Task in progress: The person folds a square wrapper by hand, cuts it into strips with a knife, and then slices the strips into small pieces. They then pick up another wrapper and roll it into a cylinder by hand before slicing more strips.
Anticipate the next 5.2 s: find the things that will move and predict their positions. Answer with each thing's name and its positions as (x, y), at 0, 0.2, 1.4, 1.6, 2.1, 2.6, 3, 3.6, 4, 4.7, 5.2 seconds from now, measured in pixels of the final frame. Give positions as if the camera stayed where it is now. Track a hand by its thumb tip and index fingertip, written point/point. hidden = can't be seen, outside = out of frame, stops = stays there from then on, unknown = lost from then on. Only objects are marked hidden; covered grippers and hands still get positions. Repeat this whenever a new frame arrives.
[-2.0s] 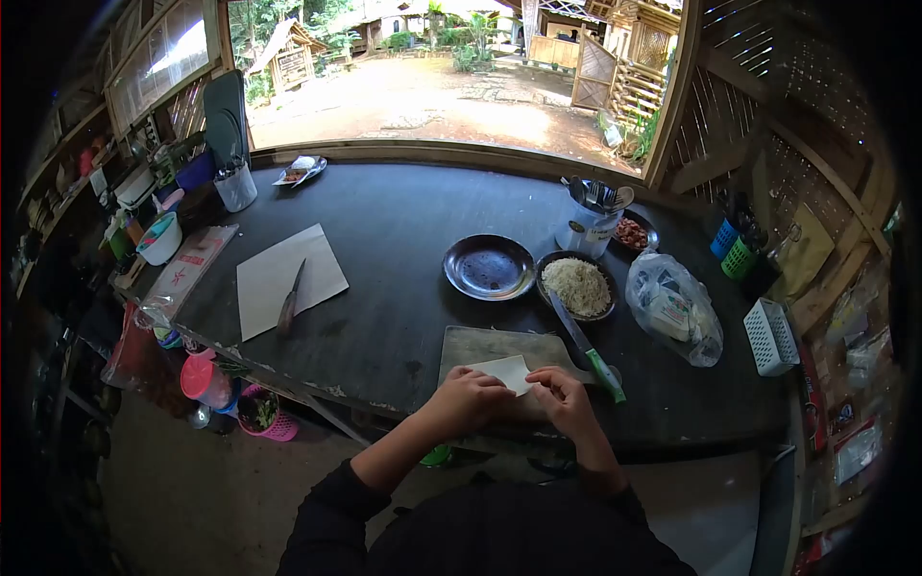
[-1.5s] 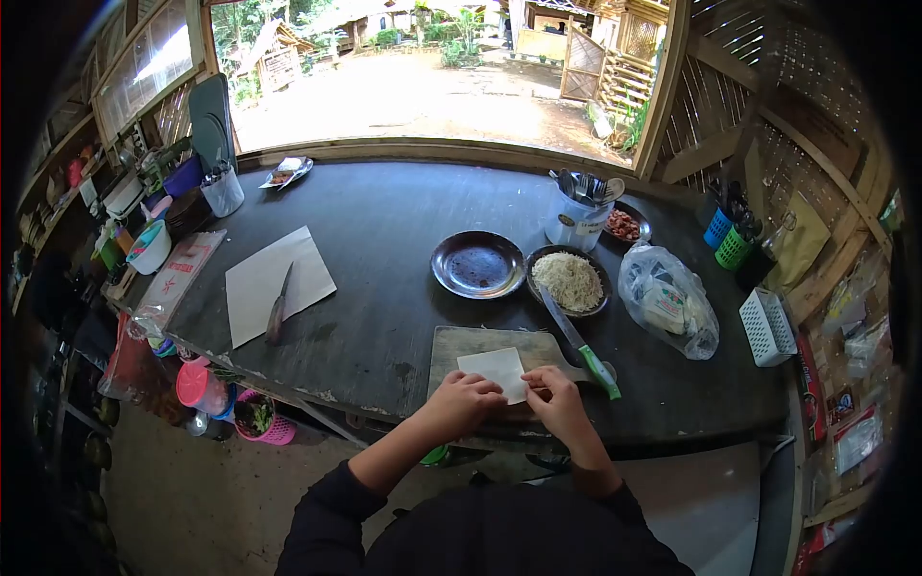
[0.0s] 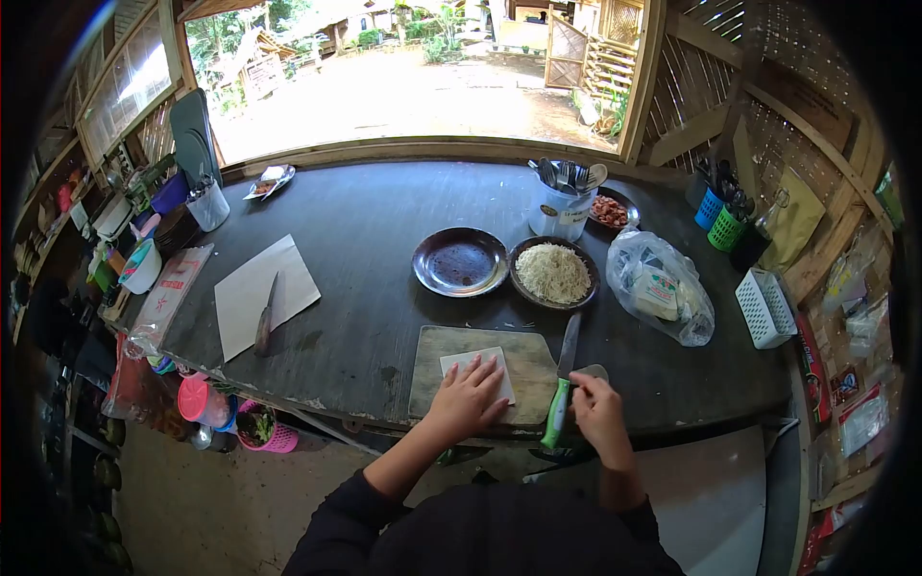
green-handled knife: (563, 377) (564, 379) (518, 404) (519, 408) (520, 405) (519, 407) (517, 406) (516, 402) stops
left hand: (506, 403)/(499, 371) (506, 405)/(499, 369) (512, 423)/(499, 372) unknown
right hand: (574, 391)/(574, 375) (549, 402)/(563, 378) (528, 453)/(524, 415) (525, 448)/(523, 410) (529, 442)/(527, 406) (526, 442)/(525, 408) (525, 442)/(524, 412) (528, 438)/(524, 408) (525, 433)/(522, 407) (519, 422)/(515, 395) (520, 432)/(518, 403)

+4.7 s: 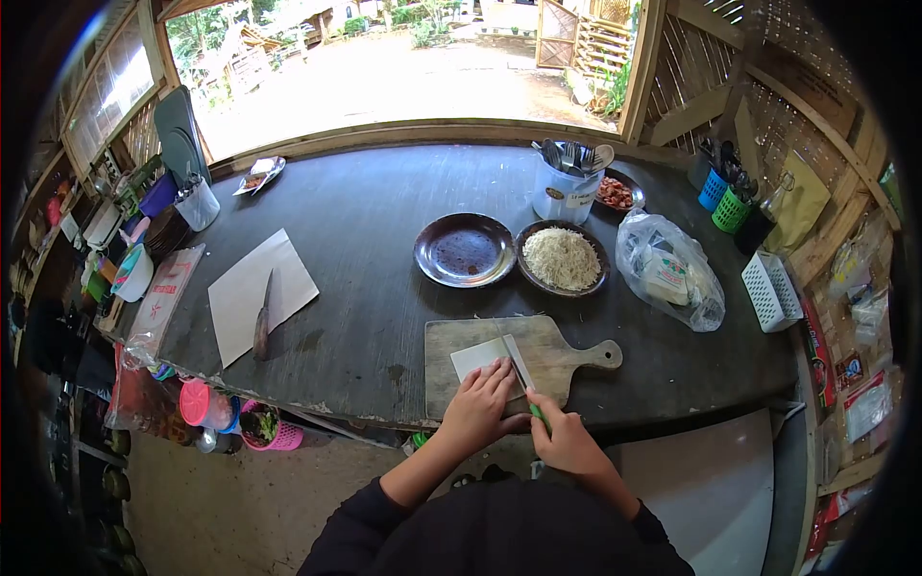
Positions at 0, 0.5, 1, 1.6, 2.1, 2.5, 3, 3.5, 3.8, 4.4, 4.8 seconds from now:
green-handled knife: (529, 393) (530, 396) (542, 418) (526, 396) (525, 399) (525, 398) (523, 398) (522, 398) (522, 395) stops
right hand: (536, 419)/(531, 391) (538, 429)/(534, 398) (558, 460)/(555, 429) (536, 432)/(537, 396) (533, 432)/(530, 399) (533, 430)/(530, 400) (532, 431)/(528, 398) (533, 430)/(528, 401) (532, 430)/(527, 398) (526, 418)/(522, 387) (530, 423)/(527, 394)

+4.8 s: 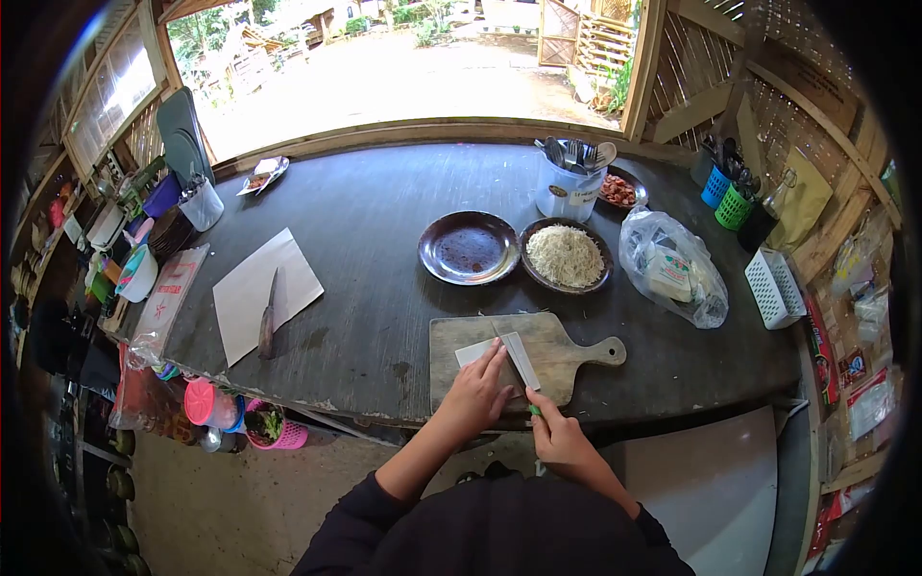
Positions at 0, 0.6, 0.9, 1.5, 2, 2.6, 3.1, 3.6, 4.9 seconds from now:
green-handled knife: (523, 386) (539, 411) (536, 399) (520, 398) (520, 398) (517, 395) (516, 391) (513, 381) (526, 405)
left hand: (508, 392)/(503, 349) (508, 391)/(505, 366) (504, 393)/(504, 375) (502, 393)/(500, 370) (503, 394)/(501, 371) (503, 394)/(502, 365) (501, 395)/(502, 364) (502, 394)/(493, 366) (501, 393)/(493, 369)
right hand: (534, 419)/(531, 391) (553, 449)/(551, 415) (547, 437)/(546, 403) (529, 429)/(527, 394) (529, 429)/(529, 400) (524, 432)/(523, 390) (526, 430)/(522, 389) (518, 424)/(517, 380) (541, 454)/(538, 412)

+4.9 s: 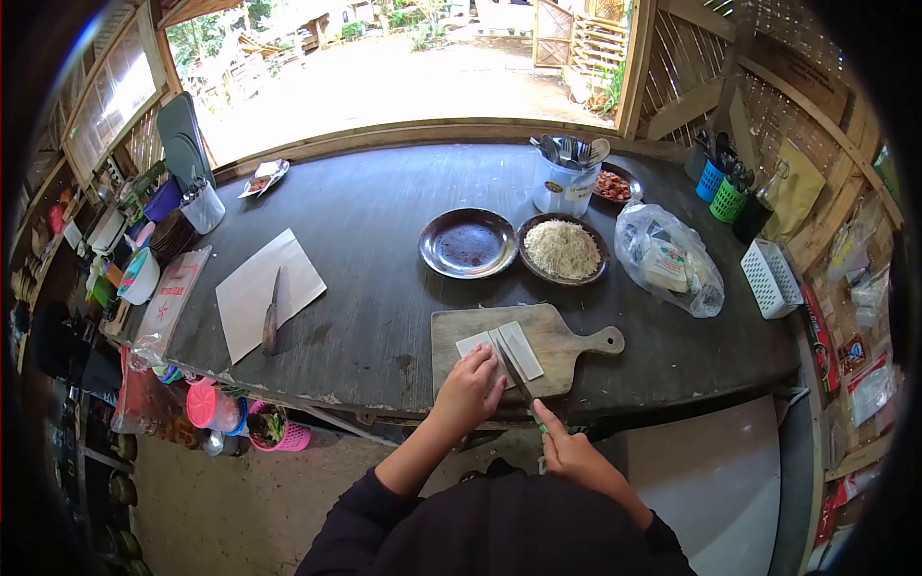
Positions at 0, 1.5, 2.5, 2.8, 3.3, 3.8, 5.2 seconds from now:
green-handled knife: (527, 393) (511, 387) (504, 378) (507, 380) (518, 403) (513, 391) (500, 391)
right hand: (543, 441)/(540, 399) (519, 420)/(514, 380) (514, 410)/(511, 373) (515, 417)/(515, 377) (532, 442)/(530, 401) (521, 423)/(521, 384) (508, 422)/(504, 383)

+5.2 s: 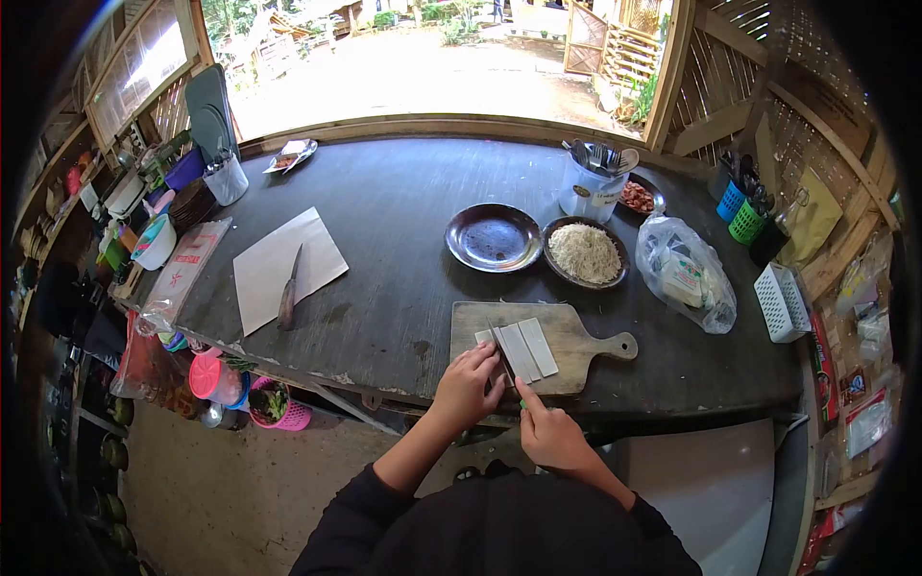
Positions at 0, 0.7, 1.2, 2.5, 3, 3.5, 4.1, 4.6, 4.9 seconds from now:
green-handled knife: (516, 384) (510, 370) (513, 375) (513, 383) (507, 386) (507, 385) (499, 368) (504, 373) (510, 388)
right hand: (521, 416)/(521, 377) (514, 403)/(515, 368) (516, 412)/(517, 374) (523, 418)/(522, 378) (511, 423)/(514, 383) (511, 425)/(515, 383) (504, 403)/(507, 365) (509, 412)/(512, 376) (512, 429)/(518, 387)

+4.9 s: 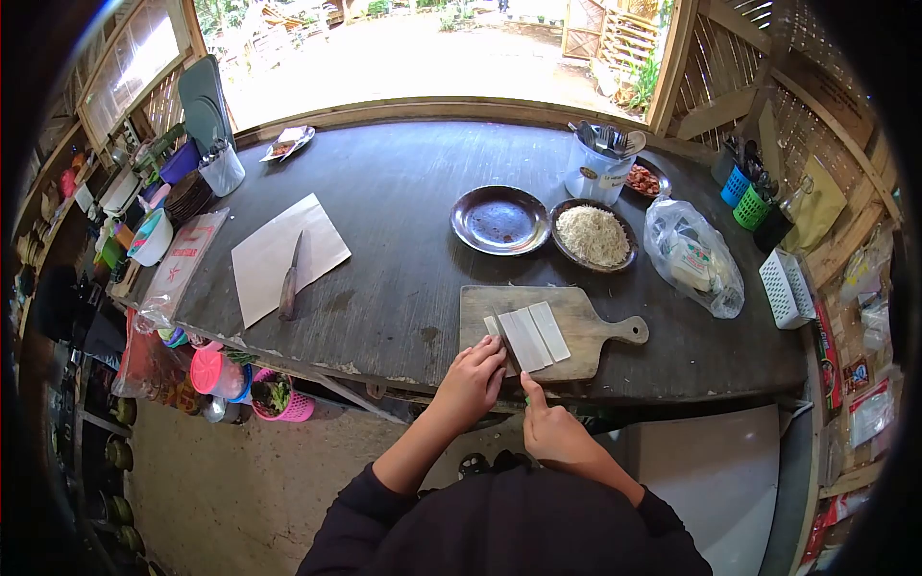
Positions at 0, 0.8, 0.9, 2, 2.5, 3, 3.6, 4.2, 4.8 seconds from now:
green-handled knife: (521, 374) (553, 373) (594, 360) (588, 297) stops
left hand: (501, 373)/(504, 352) (501, 374)/(503, 353) (501, 373)/(504, 352) (533, 314)/(537, 302) (541, 309)/(544, 302) (539, 302)/(542, 290) (531, 311)/(538, 294) (548, 311)/(556, 293) (525, 316)/(534, 298)
right hand: (525, 417)/(530, 373) (569, 416)/(575, 370) (599, 383)/(603, 347) (572, 333)/(575, 308) (553, 344)/(559, 328) (556, 333)/(562, 319) (547, 344)/(550, 334) (550, 331)/(553, 318) (537, 339)/(538, 322)

